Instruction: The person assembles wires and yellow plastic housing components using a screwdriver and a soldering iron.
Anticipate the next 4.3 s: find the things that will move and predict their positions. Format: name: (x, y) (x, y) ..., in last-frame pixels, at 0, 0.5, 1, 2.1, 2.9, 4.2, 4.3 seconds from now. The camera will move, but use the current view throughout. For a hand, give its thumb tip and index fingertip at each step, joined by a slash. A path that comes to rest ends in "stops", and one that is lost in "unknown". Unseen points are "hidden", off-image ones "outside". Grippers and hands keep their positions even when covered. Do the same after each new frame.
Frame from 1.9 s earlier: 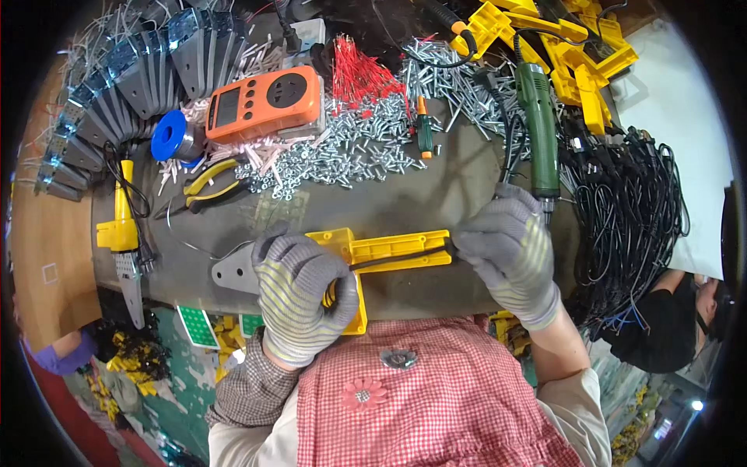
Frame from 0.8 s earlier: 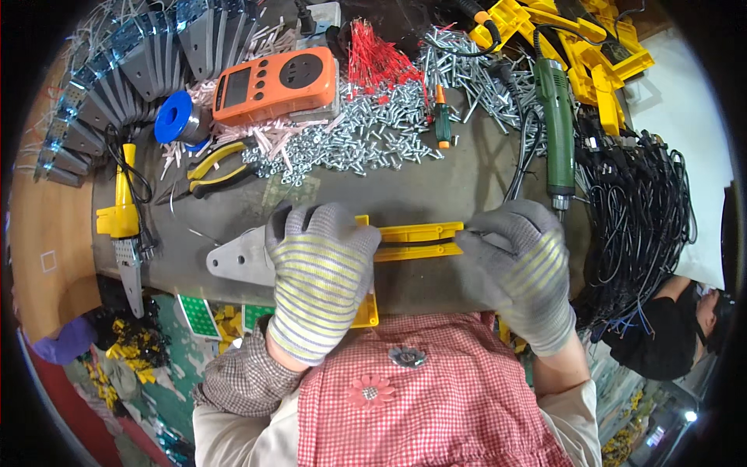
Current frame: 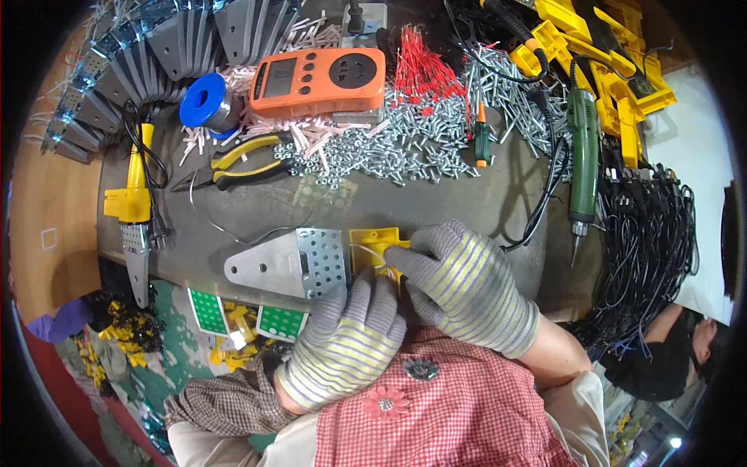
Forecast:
yellow welding tool with metal plate: (369, 250) (375, 247) (372, 245) (368, 242) (313, 242) (377, 267) (382, 267)
yellow plastic housing cover: hidden hidden hidden (529, 347) (407, 292) (399, 271) (400, 274)
left hand: (378, 332)/(388, 305) (390, 332)/(391, 305) (387, 331)/(379, 306) (376, 331)/(383, 301) (378, 341)/(375, 312) (394, 352)/(422, 257) (394, 347)/(421, 251)
right hand: (411, 282)/(401, 260) (426, 276)/(413, 256) (442, 283)/(428, 252) (599, 321)/(592, 286) (419, 287)/(430, 242) (510, 137)/(510, 133) (513, 141)/(513, 134)

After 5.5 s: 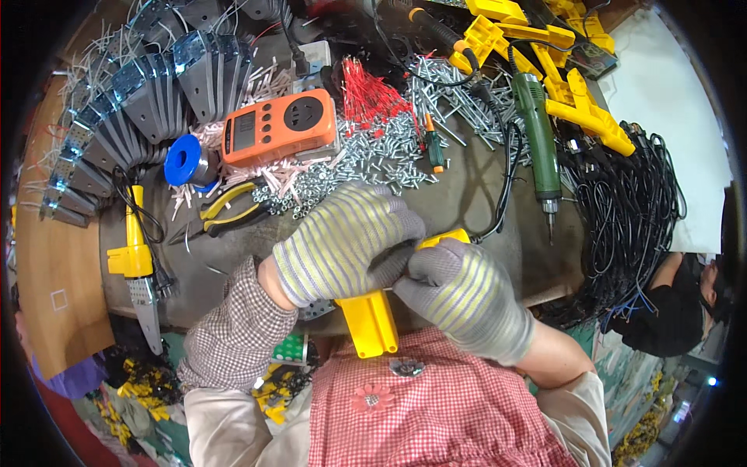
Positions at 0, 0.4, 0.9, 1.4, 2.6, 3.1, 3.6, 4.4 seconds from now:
yellow welding tool with metal plate: (360, 306) (360, 306) (360, 306) (360, 306) (360, 306) (360, 306) (373, 272) (373, 267)
yellow plastic housing cover: (368, 306) (368, 306) (368, 306) (368, 306) (368, 306) (368, 306) (392, 272) (392, 268)
left hand: (398, 252)/(410, 235) (348, 186)/(352, 172) (361, 206)/(362, 202) (336, 249)/(335, 237) (364, 371)/(368, 364) (412, 327)/(412, 304) (439, 267)/(422, 228) (430, 276)/(430, 232)
right hand: (413, 300)/(411, 290) (420, 198)/(402, 184) (415, 170)/(406, 152) (443, 233)/(436, 213) (420, 352)/(414, 339) (464, 295)/(461, 277) (437, 232)/(412, 208) (484, 265)/(498, 216)

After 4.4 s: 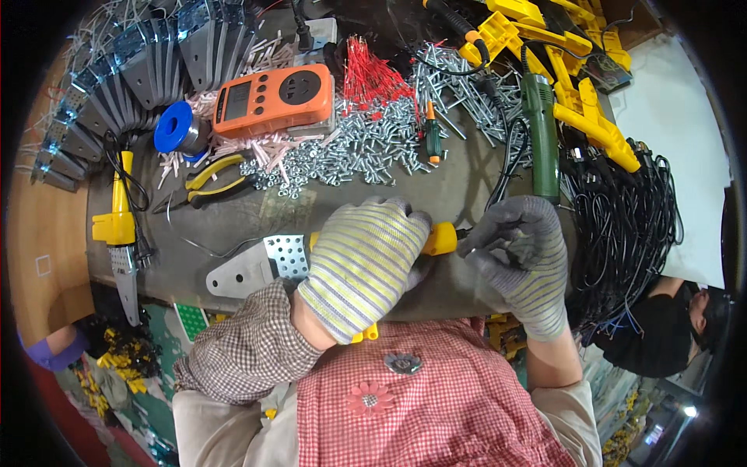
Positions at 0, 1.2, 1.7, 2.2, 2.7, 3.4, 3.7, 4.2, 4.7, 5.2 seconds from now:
yellow welding tool with metal plate: (356, 255) (361, 250) (359, 250) (356, 253) (363, 247) (370, 224) (360, 252) (372, 247) (378, 247) (377, 250)
yellow plastic housing cover: (376, 257) (374, 254) (375, 254) (370, 256) (376, 252) (393, 238) (374, 254) (384, 249) (392, 249) (390, 251)
green electric screwdriver: (543, 138) (616, 174) (598, 220) (588, 232) (598, 270) outside outside (457, 424) outside (323, 448)
left hand: (414, 270)/(420, 225) (430, 262)/(412, 231) (430, 253)/(419, 237) (430, 263)/(414, 229) (419, 271)/(415, 240) (439, 211)/(430, 181) (354, 268)/(384, 219) (362, 270)/(393, 220) (364, 274)/(396, 217) (372, 258)/(394, 213)
right hand: (472, 265)/(493, 216) (623, 192)/(583, 96) (525, 273)/(484, 177) (505, 269)/(496, 161) (539, 343)/(528, 207) outside/(553, 353) outside/(515, 391) (427, 420)/(445, 337) outside/(438, 381) (425, 445)/(372, 306)

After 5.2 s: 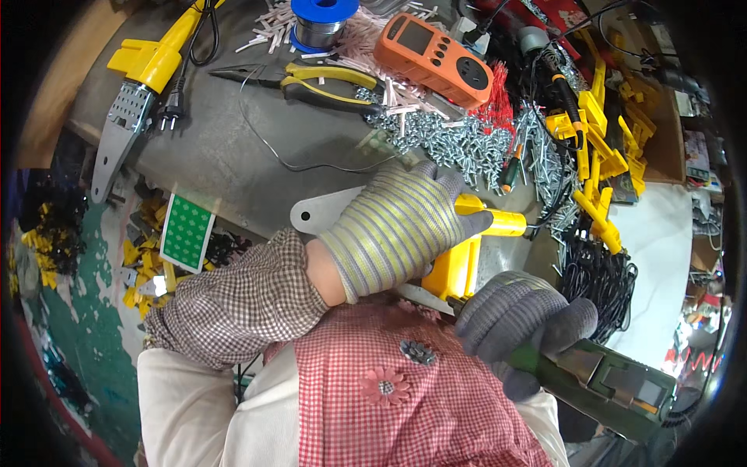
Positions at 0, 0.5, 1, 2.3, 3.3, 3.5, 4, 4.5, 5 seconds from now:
yellow welding tool with metal plate: (460, 239) (456, 291) (453, 293) (427, 276) stops
yellow plastic housing cover: (463, 245) (456, 301) (452, 303) (433, 285) stops
green electric screwdriver: (578, 374) (627, 305) (619, 292) (556, 280) (551, 281) stops
left hand: (437, 244)/(487, 216) (452, 288)/(477, 275) (451, 296)/(472, 281) (406, 303)/(441, 233) (409, 265)/(412, 254) (410, 265)/(413, 255) (414, 266)/(419, 252) (405, 265)/(420, 243) (406, 271)/(419, 246)
right hand: (585, 378)/(603, 270) (607, 373)/(622, 246) (575, 351)/(585, 235) (610, 288)/(599, 262) stops

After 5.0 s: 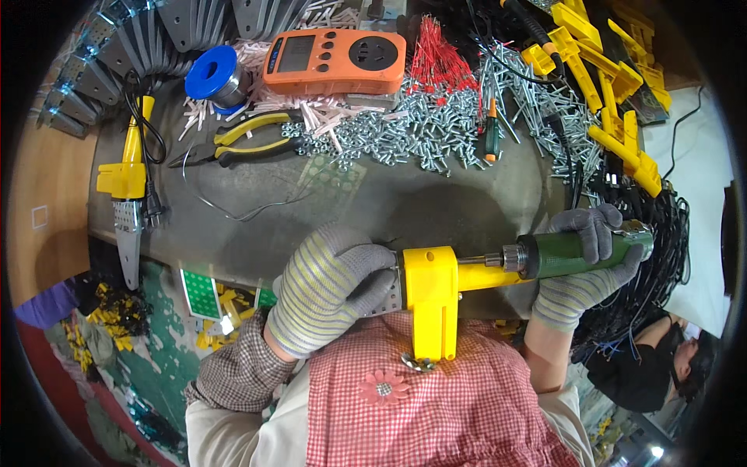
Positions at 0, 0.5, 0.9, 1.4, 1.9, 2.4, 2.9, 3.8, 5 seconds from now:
yellow welding tool with metal plate: (427, 278) (429, 277) (422, 271) (411, 267) (414, 269) (418, 269) (417, 268) (344, 241) (331, 200)
yellow plastic housing cover: (437, 286) (439, 285) (431, 280) (420, 276) (424, 279) (427, 277) (426, 276) (355, 251) (339, 192)
black power cord with plug: (570, 166) (570, 166) (570, 166) (570, 166) (570, 166) (570, 166) (570, 166) (554, 201) (453, 72)
green electric screwdriver: (567, 252) (568, 254) (573, 258) (572, 292) (560, 292) (559, 289) (561, 289) (639, 272) hidden
left hand: (382, 285)/(384, 259) (385, 285)/(393, 263) (381, 280)/(388, 257) (331, 172)/(331, 154) (374, 308)/(371, 304) (380, 307)/(374, 298) (379, 310)/(380, 295) (310, 289)/(315, 226) (270, 210)/(252, 190)
right hand: (647, 250)/(622, 220) (646, 253)/(624, 222) (656, 270)/(639, 238) (643, 307)/(630, 275) (638, 304)/(620, 279) (637, 298)/(617, 277) (638, 298)/(618, 276) (672, 268)/(661, 207) (422, 25)/(387, 21)

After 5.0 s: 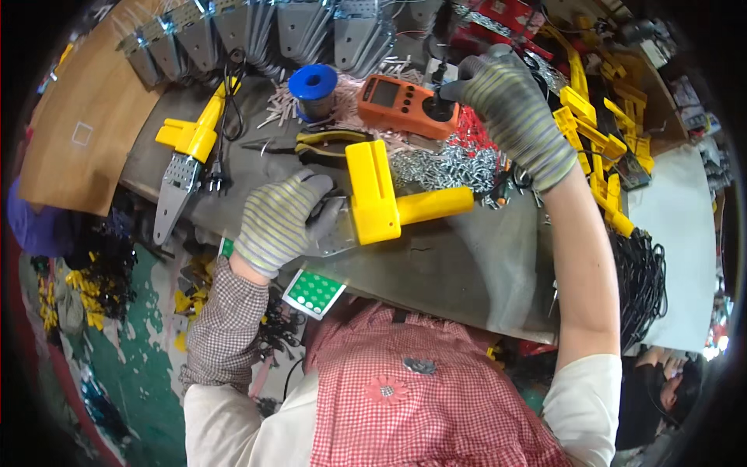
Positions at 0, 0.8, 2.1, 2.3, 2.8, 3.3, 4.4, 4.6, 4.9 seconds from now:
yellow welding tool with metal plate: (372, 216) (371, 188) (376, 192) (376, 192) (323, 240) (233, 323) hidden hidden hidden
yellow plastic housing cover: (381, 210) (376, 181) (382, 182) (380, 182) (330, 230) (232, 324) hidden hidden hidden
black power cord with plug: (479, 134) (457, 127) (480, 106) (480, 106) (447, 101) hidden hidden hidden hidden
left hand: (331, 206)/(322, 186) (302, 215)/(292, 193) (294, 285)/(267, 249) (337, 235)/(319, 167) (300, 275)/(264, 201) (132, 288)/(137, 293) (295, 43)/(268, 33) (301, 35)/(276, 16) (350, 263)/(365, 218)
right hand: (470, 98)/(449, 90) (439, 104)/(414, 100) (390, 177)/(393, 171) (399, 152)/(401, 147) (449, 78)/(439, 55) (324, 234)/(308, 202) (413, 308)/(406, 291) (499, 224)/(497, 212) (496, 121)/(495, 120)

